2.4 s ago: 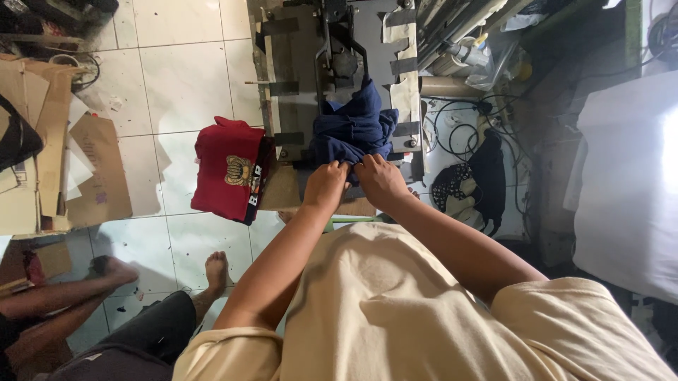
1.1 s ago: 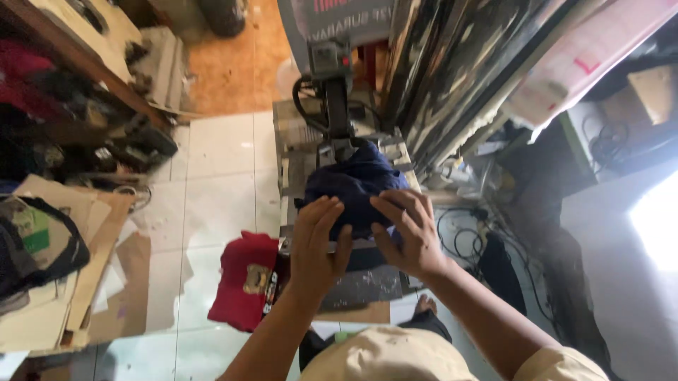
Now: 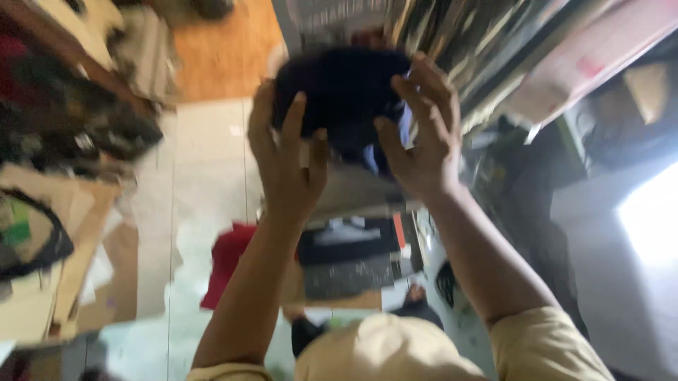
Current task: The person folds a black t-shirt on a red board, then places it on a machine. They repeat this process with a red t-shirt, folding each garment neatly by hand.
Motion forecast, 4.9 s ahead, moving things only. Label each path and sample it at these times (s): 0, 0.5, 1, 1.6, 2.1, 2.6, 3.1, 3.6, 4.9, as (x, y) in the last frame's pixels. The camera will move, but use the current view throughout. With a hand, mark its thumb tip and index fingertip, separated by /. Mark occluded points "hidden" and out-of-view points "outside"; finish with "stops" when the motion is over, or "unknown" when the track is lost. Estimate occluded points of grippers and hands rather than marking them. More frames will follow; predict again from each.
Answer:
heat press lid with navy cloth-wrapped handle: (347, 122) (304, 192) (304, 192) (304, 192) hidden hidden hidden hidden hidden
black t-shirt with red and white print: (347, 238) (347, 238) (344, 259) (343, 283) (349, 308) (345, 315) (349, 298) (352, 313) (349, 285)
left hand: (316, 130)/(300, 97) (337, 233)/(340, 240) (305, 249)/(300, 239) (304, 263)/(292, 262) (308, 289)/(290, 288) (300, 277)/(286, 271) (305, 254)/(294, 252) (311, 283)/(305, 282) (288, 264)/(282, 262)
right hand: (383, 115)/(399, 81) (362, 236)/(359, 229) (385, 234)/(388, 227) (394, 249)/(404, 251) (398, 274)/(408, 275) (396, 262)/(406, 256) (391, 243)/(399, 238) (397, 272)/(401, 271) (420, 246)/(430, 252)

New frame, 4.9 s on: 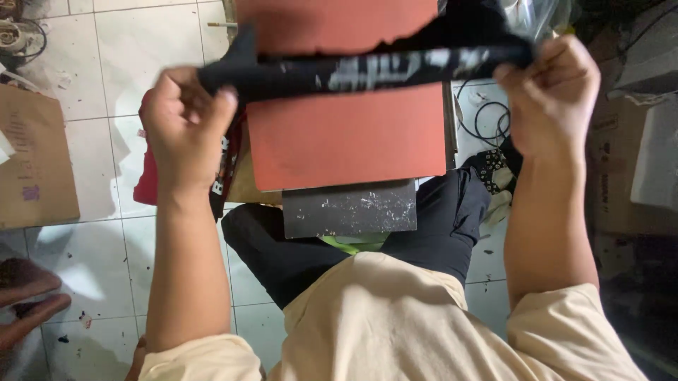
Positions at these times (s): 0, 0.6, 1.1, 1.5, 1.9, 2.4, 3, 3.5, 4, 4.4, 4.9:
black t-shirt with red and white print: (366, 66) (348, 104) (348, 103) (312, 133) (102, 170) (177, 149) (178, 143) (139, 141) (81, 154) (347, 72) (355, 105)
folded shirt stack with red bear t-shirt: (148, 175) (148, 175) (148, 175) (148, 175) (148, 175) (148, 175) (82, 157) outside outside (329, 122) (297, 135)
left hand: (226, 93)/(209, 86) (274, 153)/(271, 154) (277, 164)/(272, 151) (209, 165)/(205, 161) (6, 242)/(2, 244) (205, 201)/(193, 194) (193, 184)/(189, 173) (145, 203)/(137, 195) (1, 223)/outside (211, 130)/(224, 83) (290, 172)/(303, 153)
right hand: (504, 71)/(534, 74) (435, 136)/(442, 131) (432, 152)/(437, 130) (447, 91)/(445, 88) (213, 45)/(234, 64) (240, 116)/(232, 115) (235, 127)/(216, 118) (160, 107)/(141, 109) (203, 149)/(174, 110) (496, 76)/(472, 47) (425, 160)/(418, 140)

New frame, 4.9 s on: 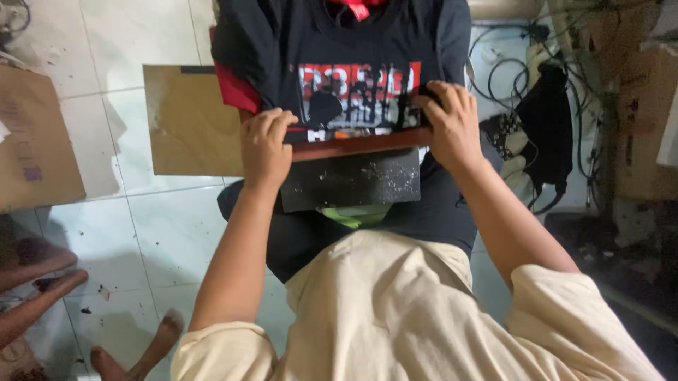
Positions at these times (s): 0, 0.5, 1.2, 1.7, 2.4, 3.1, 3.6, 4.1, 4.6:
black t-shirt with red and white print: (347, 66) (347, 77) (345, 69) (340, 40) (342, 49) outside (335, 13) stops
folded shirt stack with red bear t-shirt: (242, 93) (243, 100) (237, 97) (328, 93) (330, 108) (349, 29) (224, 35) stops
left hand: (281, 145)/(293, 123) (305, 160)/(305, 132) (278, 145)/(289, 115) (270, 100)/(276, 80) (271, 125)/(279, 90) (212, 30)/outside (259, 89)/(275, 63) (265, 68)/(240, 60) (270, 31)/(255, 44)
right hand: (427, 125)/(419, 103) (418, 145)/(417, 109) (427, 121)/(420, 95) (396, 121)/(404, 63) (415, 108)/(415, 85) (509, 3)/outside (427, 69)/(413, 41) (433, 39)/(455, 38) (422, 30)/(448, 30)

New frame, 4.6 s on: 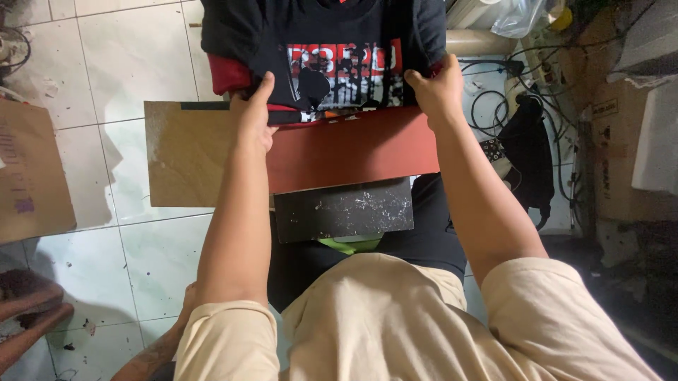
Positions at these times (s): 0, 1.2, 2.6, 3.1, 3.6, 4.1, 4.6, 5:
black t-shirt with red and white print: (331, 53) (269, 118) (180, 155) (160, 156) (102, 157) (277, 133) (341, 100) (339, 113)
folded shirt stack with red bear t-shirt: (231, 76) (233, 196) (136, 224) (182, 164) stops
left hand: (270, 72)/(254, 81) (178, 161)/(167, 148) (229, 179)/(219, 176) (164, 163)/(168, 158) (67, 210)/(62, 202) (194, 115)/(177, 113) (272, 153)/(286, 141) (279, 176)/(279, 156)
right hand: (410, 70)/(433, 69) (337, 86)/(352, 69) (200, 125)/(195, 124) (207, 147)/(180, 128) (119, 117)/(103, 118) (363, 99)/(342, 71) (422, 126)/(411, 117) (427, 149)/(425, 131)

